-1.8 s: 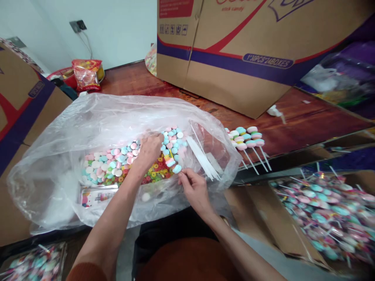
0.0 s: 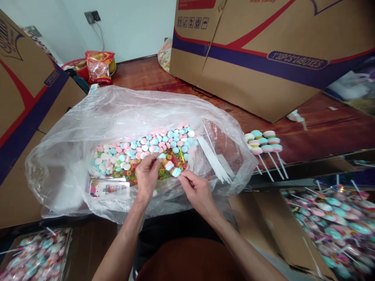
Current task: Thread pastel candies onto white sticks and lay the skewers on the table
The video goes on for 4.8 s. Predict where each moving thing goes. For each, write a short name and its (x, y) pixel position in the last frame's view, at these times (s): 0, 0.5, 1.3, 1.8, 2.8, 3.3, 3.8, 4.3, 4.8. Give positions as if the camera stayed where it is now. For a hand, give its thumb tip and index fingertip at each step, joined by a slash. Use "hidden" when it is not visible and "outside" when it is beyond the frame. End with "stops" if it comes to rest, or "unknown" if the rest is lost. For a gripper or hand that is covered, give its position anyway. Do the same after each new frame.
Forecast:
candy skewer on white stick: (176, 172) (174, 170) (278, 145) stops
candy skewer on white stick: hidden hidden hidden hidden (196, 151) (181, 160) (179, 160) (174, 165) (167, 173)
blue pastel candy: (162, 156) (165, 158) (270, 129) (268, 132) stops
pink and blue pastel candy: hidden hidden hidden hidden hidden (173, 166) (171, 167) (159, 158) (156, 159)
left hand: (161, 159)/(160, 155) (165, 161)/(166, 156) (159, 160)/(159, 157) (150, 151)/(153, 146) (153, 151)/(157, 146) (173, 167)/(170, 164) (174, 168)/(172, 167) (161, 160)/(160, 156) (157, 161)/(157, 155)
right hand: (180, 176)/(180, 185) (178, 173)/(179, 183) (284, 152)/(276, 155) (206, 160)/(200, 159) (205, 161)/(199, 163) (173, 165)/(173, 168) (174, 165)/(172, 167) (180, 177)/(173, 178) (173, 180)/(163, 174)

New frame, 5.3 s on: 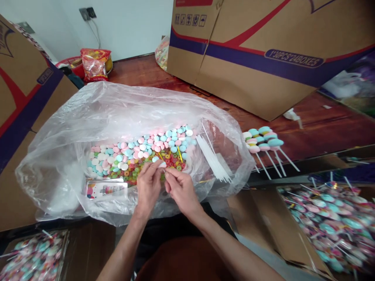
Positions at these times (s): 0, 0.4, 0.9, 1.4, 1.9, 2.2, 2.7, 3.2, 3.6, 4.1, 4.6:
candy skewer on white stick: (165, 170) (182, 165) (178, 166) (175, 168) (171, 166) (169, 169) (166, 170) (174, 165) (175, 166) (174, 166) (177, 162)
left hand: (159, 167)/(163, 160) (166, 161)/(172, 156) (164, 160)/(169, 156) (161, 158)/(161, 158) (161, 160)/(163, 157) (159, 158)/(159, 153) (161, 161)/(155, 154) (160, 149)/(162, 143) (161, 148)/(163, 144) (157, 149)/(161, 146) (163, 155)/(162, 150)
right hand: (165, 171)/(161, 178) (185, 169)/(183, 178) (183, 173)/(181, 182) (179, 175)/(178, 185) (175, 173)/(172, 180) (174, 175)/(173, 186) (173, 176)/(173, 187) (176, 169)/(178, 181) (177, 170)/(179, 182) (177, 170)/(180, 183) (176, 168)/(176, 173)

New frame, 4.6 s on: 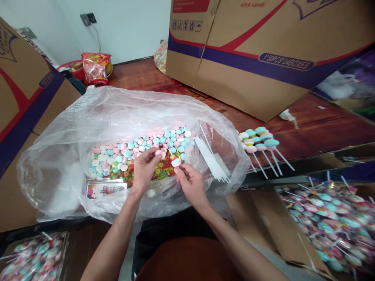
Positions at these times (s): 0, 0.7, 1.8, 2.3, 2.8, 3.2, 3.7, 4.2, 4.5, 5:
candy skewer on white stick: (176, 162) (175, 159) (170, 170) (168, 172) (167, 172) (164, 171) (180, 164) (188, 166) (185, 169) (175, 169)
pink pastel candy: (159, 154) (169, 165) (154, 159) (154, 160) (157, 161) (158, 162) hidden hidden hidden hidden
left hand: (163, 155)/(161, 150) (166, 163)/(169, 159) (156, 161)/(154, 155) (156, 163)/(153, 155) (158, 165)/(159, 157) (157, 166)/(160, 160) (163, 160)/(168, 152) (172, 160)/(177, 160) (171, 159)/(175, 159) (156, 153)/(157, 155)
right hand: (176, 168)/(175, 173) (171, 166)/(174, 172) (175, 176)/(174, 184) (174, 178)/(173, 188) (172, 178)/(172, 187) (167, 176)/(169, 186) (181, 169)/(182, 180) (189, 171)/(189, 180) (188, 174)/(184, 178) (182, 177)/(175, 176)

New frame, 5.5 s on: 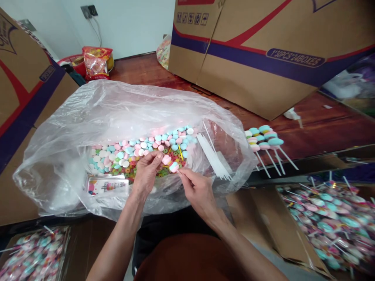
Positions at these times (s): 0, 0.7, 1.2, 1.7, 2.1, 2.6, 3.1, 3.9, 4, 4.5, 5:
candy skewer on white stick: (174, 167) (173, 166) (167, 172) (165, 171) (167, 166) (176, 168) (175, 167) (175, 167) (176, 167) (174, 169) (170, 172)
left hand: (164, 154)/(163, 154) (157, 151)/(162, 153) (158, 155)/(161, 156) (158, 157)/(159, 159) (157, 155)/(161, 156) (149, 153)/(149, 151) (157, 160)/(162, 159) (156, 158)/(159, 157) (156, 158)/(161, 156) (158, 159)/(157, 153) (156, 159)/(155, 152)
right hand: (181, 173)/(174, 174) (181, 172)/(175, 177) (172, 177)/(171, 185) (170, 176)/(166, 184) (171, 171)/(169, 177) (179, 172)/(179, 181) (179, 173)/(178, 179) (179, 172)/(178, 180) (178, 172)/(178, 180) (177, 173)/(178, 182) (174, 175)/(175, 184)

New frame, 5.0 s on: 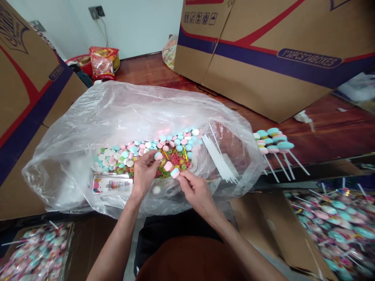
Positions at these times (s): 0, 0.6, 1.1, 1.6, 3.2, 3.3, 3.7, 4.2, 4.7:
clear plastic bag: (142, 141) (142, 141) (142, 141) (142, 141) (135, 154) (136, 155) (141, 142) (165, 152) (164, 150)
candy skewer on white stick: (175, 173) (173, 171) (172, 171) (171, 170) (275, 146) stops
pale pastel candy: (158, 156) (161, 158) (163, 158) (166, 159) hidden hidden hidden hidden hidden
left hand: (161, 160)/(160, 152) (159, 162)/(164, 155) (163, 161)/(166, 155) (164, 162)/(167, 156) unknown
right hand: (179, 176)/(179, 185) (177, 175)/(178, 184) (176, 175)/(176, 184) (175, 174)/(173, 181) (220, 149)/(219, 148) (215, 145)/(214, 146) (198, 123)/(194, 108) (198, 111)/(194, 116) (200, 114)/(197, 116)

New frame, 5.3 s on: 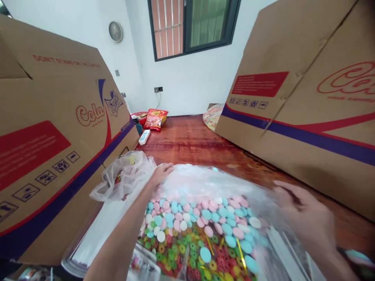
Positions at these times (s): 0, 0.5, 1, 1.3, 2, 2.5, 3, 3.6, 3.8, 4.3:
clear plastic bag: (205, 219) (198, 220) outside stops
white stick: hidden hidden hidden hidden hidden (274, 272) (230, 259) (227, 257) (219, 274) (223, 278)
blue and white pastel candy: hidden hidden hidden hidden (202, 252) (212, 232) (214, 265) (202, 255) (201, 250) (206, 250)
left hand: (174, 168)/(176, 166) (174, 166)/(173, 164) (178, 161)/(174, 159) (201, 205)/(199, 202) (202, 254)/(206, 246) (215, 237)/(220, 233) (218, 268)/(211, 256) (214, 263)/(204, 246) (211, 256)/(207, 245) (214, 261)/(207, 240)
right hand: (274, 188)/(269, 185) (252, 191)/(246, 188) outside/(335, 272) outside (301, 263)/(295, 268) outside (219, 264)/(217, 268) outside/(221, 267) outside/(218, 280) outside

